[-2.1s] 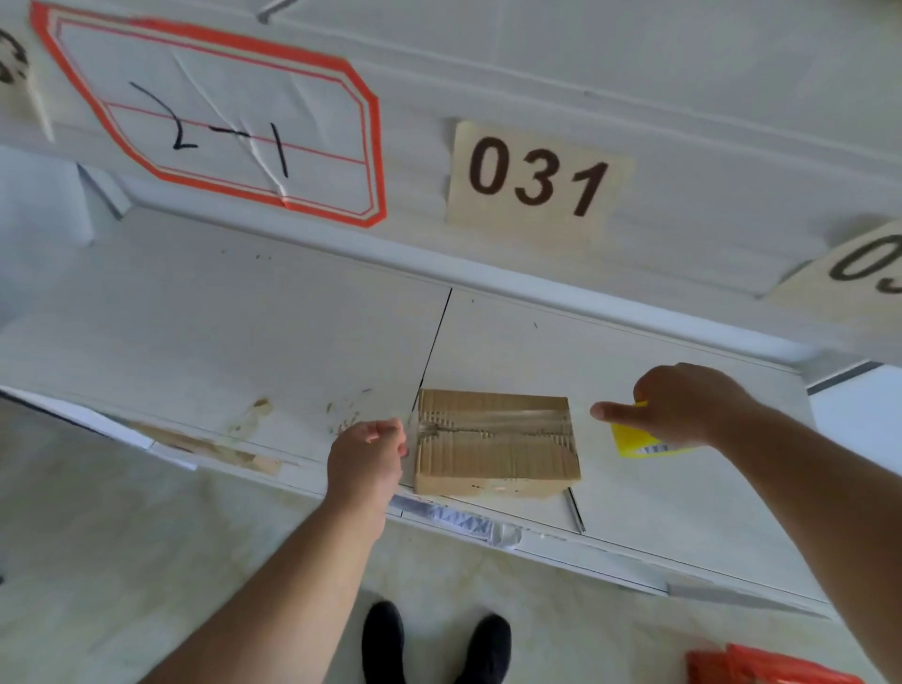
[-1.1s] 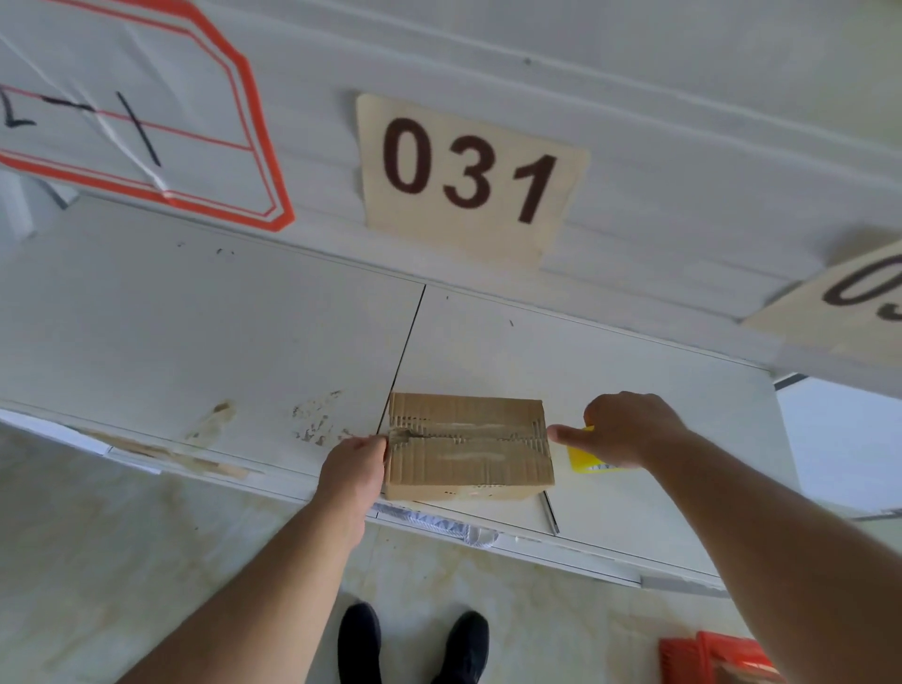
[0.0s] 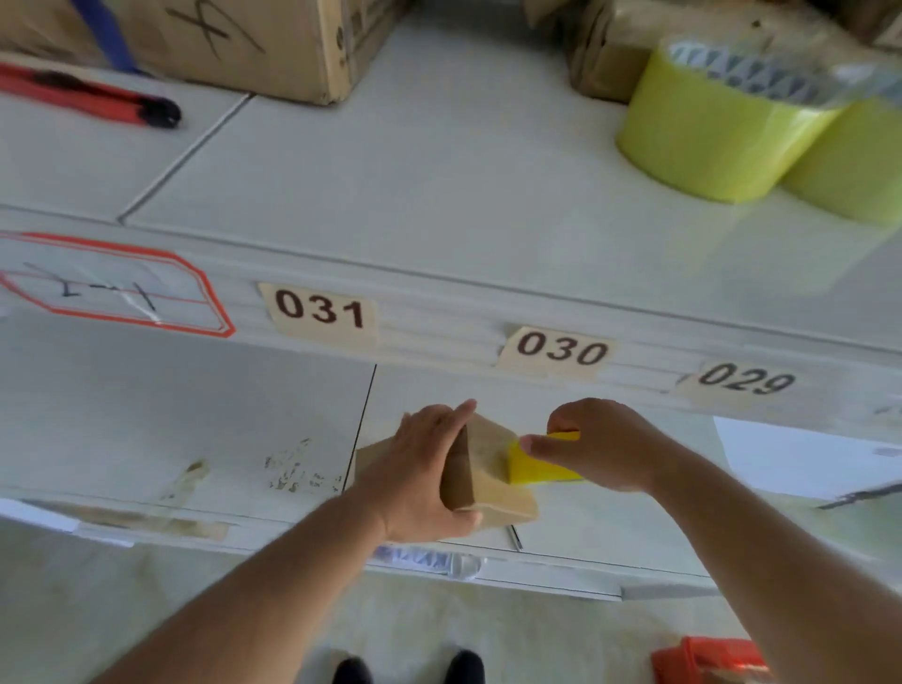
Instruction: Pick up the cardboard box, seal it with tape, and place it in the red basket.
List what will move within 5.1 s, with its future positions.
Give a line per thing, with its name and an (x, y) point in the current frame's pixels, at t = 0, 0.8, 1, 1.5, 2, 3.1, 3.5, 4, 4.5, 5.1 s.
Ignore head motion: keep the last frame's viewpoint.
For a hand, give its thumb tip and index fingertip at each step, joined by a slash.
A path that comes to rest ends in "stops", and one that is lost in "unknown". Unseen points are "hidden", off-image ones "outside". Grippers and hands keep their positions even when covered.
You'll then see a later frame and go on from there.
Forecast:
small cardboard box: (458, 472) (395, 499) (400, 499) (403, 502) (468, 527) (400, 515) (408, 514) (415, 519) (451, 490) (422, 500)
yellow tape roll: (547, 458) (510, 488) (523, 506) (518, 515) (514, 484) (526, 532) (523, 534) (526, 541) (552, 503) (475, 468)
left hand: (482, 517)/(470, 399) (373, 547)/(372, 429) (378, 548)/(376, 430) (383, 559)/(383, 428) (442, 546)/(452, 459) (339, 567)/(358, 450) (354, 535)/(362, 455) (389, 510)/(388, 451) (453, 547)/(470, 419) (426, 522)/(447, 410)
right hand: (524, 437)/(558, 452) (455, 464)/(519, 466) (476, 477)/(538, 491) (466, 491)/(528, 502) (481, 459)/(530, 470) (478, 509)/(539, 529) (479, 506)/(538, 527) (470, 506)/(527, 529) (515, 463)/(568, 492) (426, 420)/(471, 439)

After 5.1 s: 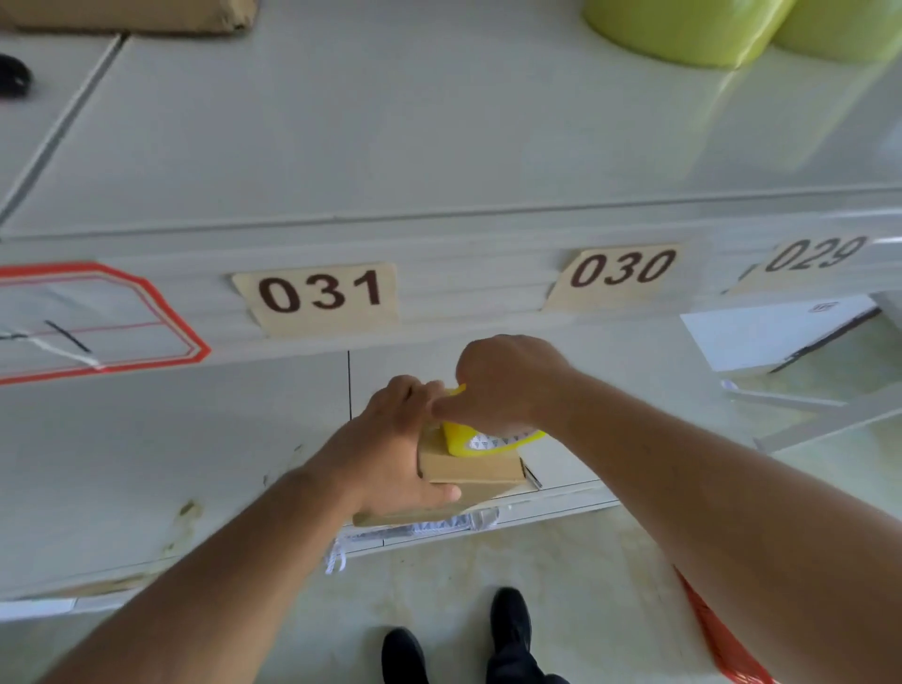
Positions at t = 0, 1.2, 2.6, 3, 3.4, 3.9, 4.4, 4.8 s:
small cardboard box: (444, 472) (400, 473) (419, 470) stops
yellow tape roll: (492, 427) (545, 449) (417, 454) (419, 438) (422, 448) (418, 449) (405, 458) (403, 458)
slim metal utility knife: (512, 449) (512, 449) (512, 449) (514, 446) (537, 410) (497, 411) (495, 426) (481, 434)
left hand: (457, 492)/(445, 378) (372, 519)/(374, 401) (447, 362)/(435, 404) (454, 396)/(438, 404) (466, 411)/(462, 398) (459, 410)/(467, 419) (463, 414)/(448, 423) (460, 416)/(451, 425)
right hand: (430, 394)/(479, 400) (489, 427)/(552, 430) (466, 401)/(420, 446) (527, 452)/(533, 451) (540, 427)/(538, 418) (474, 394)/(485, 439) (498, 421)/(484, 457) (497, 437)/(494, 457)

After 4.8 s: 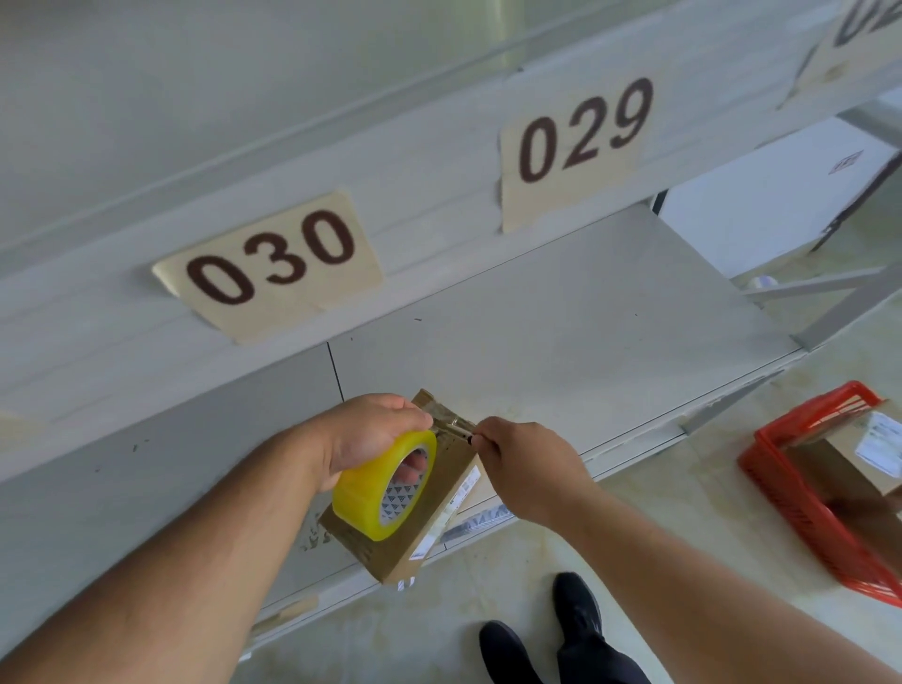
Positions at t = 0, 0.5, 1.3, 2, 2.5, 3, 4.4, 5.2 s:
yellow tape roll: (385, 482) (382, 487) (374, 493) (310, 517) (263, 596) (400, 601) (463, 626) (453, 608)
slim metal utility knife: (462, 432) (528, 420) (520, 437) (513, 451) stops
left hand: (431, 421)/(429, 431) (427, 424)/(425, 436) (394, 423)/(400, 434) (242, 467)/(277, 447) (174, 554)/(136, 537) (319, 549)/(250, 513) (360, 545)/(337, 486) (209, 587)/(235, 536)
right hand: (482, 429)/(487, 450) (548, 417)/(549, 439) (427, 399)/(434, 420) (370, 566)/(392, 492) (353, 552)/(357, 517) (373, 587)/(349, 515) (386, 576)/(358, 577) (422, 537)/(376, 573)

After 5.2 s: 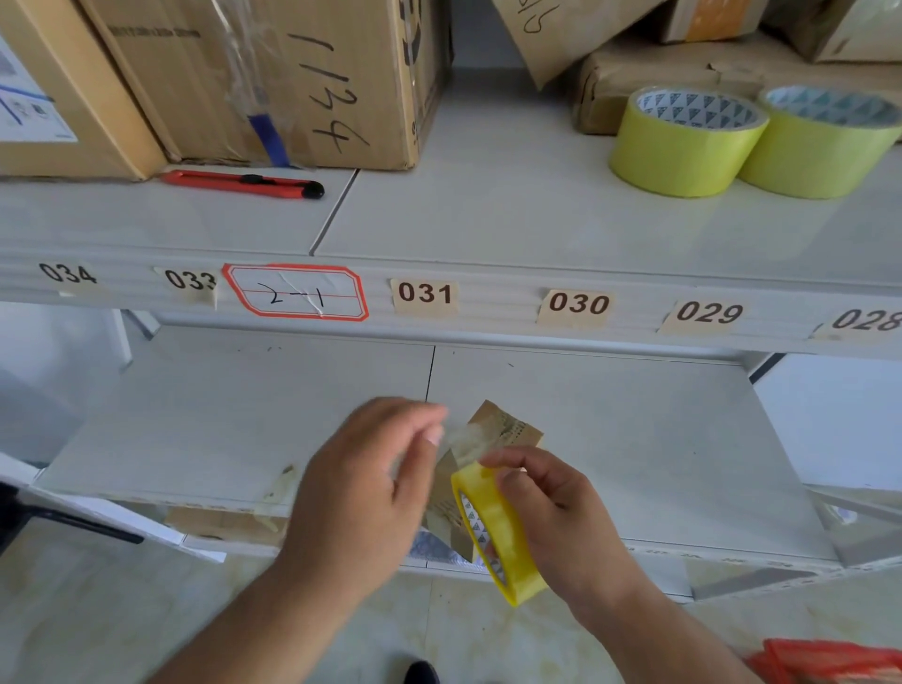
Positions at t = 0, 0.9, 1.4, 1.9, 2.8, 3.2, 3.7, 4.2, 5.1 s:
small cardboard box: (479, 472) (479, 472) (479, 472) (479, 472) (476, 465) (477, 467) (473, 470) (465, 461) (455, 476)
yellow tape roll: (499, 533) (503, 532) (476, 516) (414, 503) (320, 447) stops
left hand: (424, 423)/(442, 408) (475, 439)/(483, 444) (426, 450)/(431, 438) (402, 463)/(419, 481) (444, 461)/(444, 470) (442, 463)/(446, 480) (433, 465)/(435, 503) (408, 445)/(433, 465) (416, 453)/(432, 474)
right hand: (504, 479)/(477, 478) (496, 470)/(467, 460) (485, 489)/(481, 450) (417, 468)/(417, 474) (479, 515)/(478, 501) (473, 461)/(489, 425) (493, 425)/(502, 419) (439, 513)/(430, 485) (474, 423)/(474, 421)

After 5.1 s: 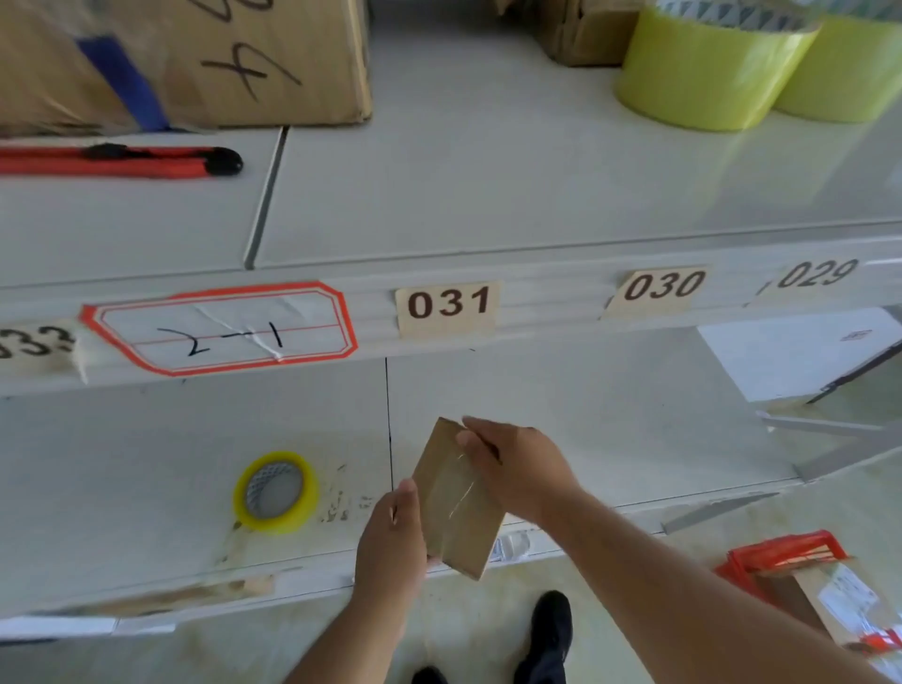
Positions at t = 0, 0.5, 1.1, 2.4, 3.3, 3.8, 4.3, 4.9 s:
small cardboard box: (458, 498) (460, 488) (455, 500) (470, 490) (885, 600) outside outside outside
left hand: (401, 478)/(422, 495) (407, 488)/(416, 496) (410, 491)/(415, 548) (490, 509)/(444, 448) (781, 473)/(745, 465) outside outside outside
right hand: (465, 430)/(460, 426) (430, 579)/(436, 525) (459, 432)/(482, 418) (517, 458)/(509, 446) outside/(869, 616) outside outside outside

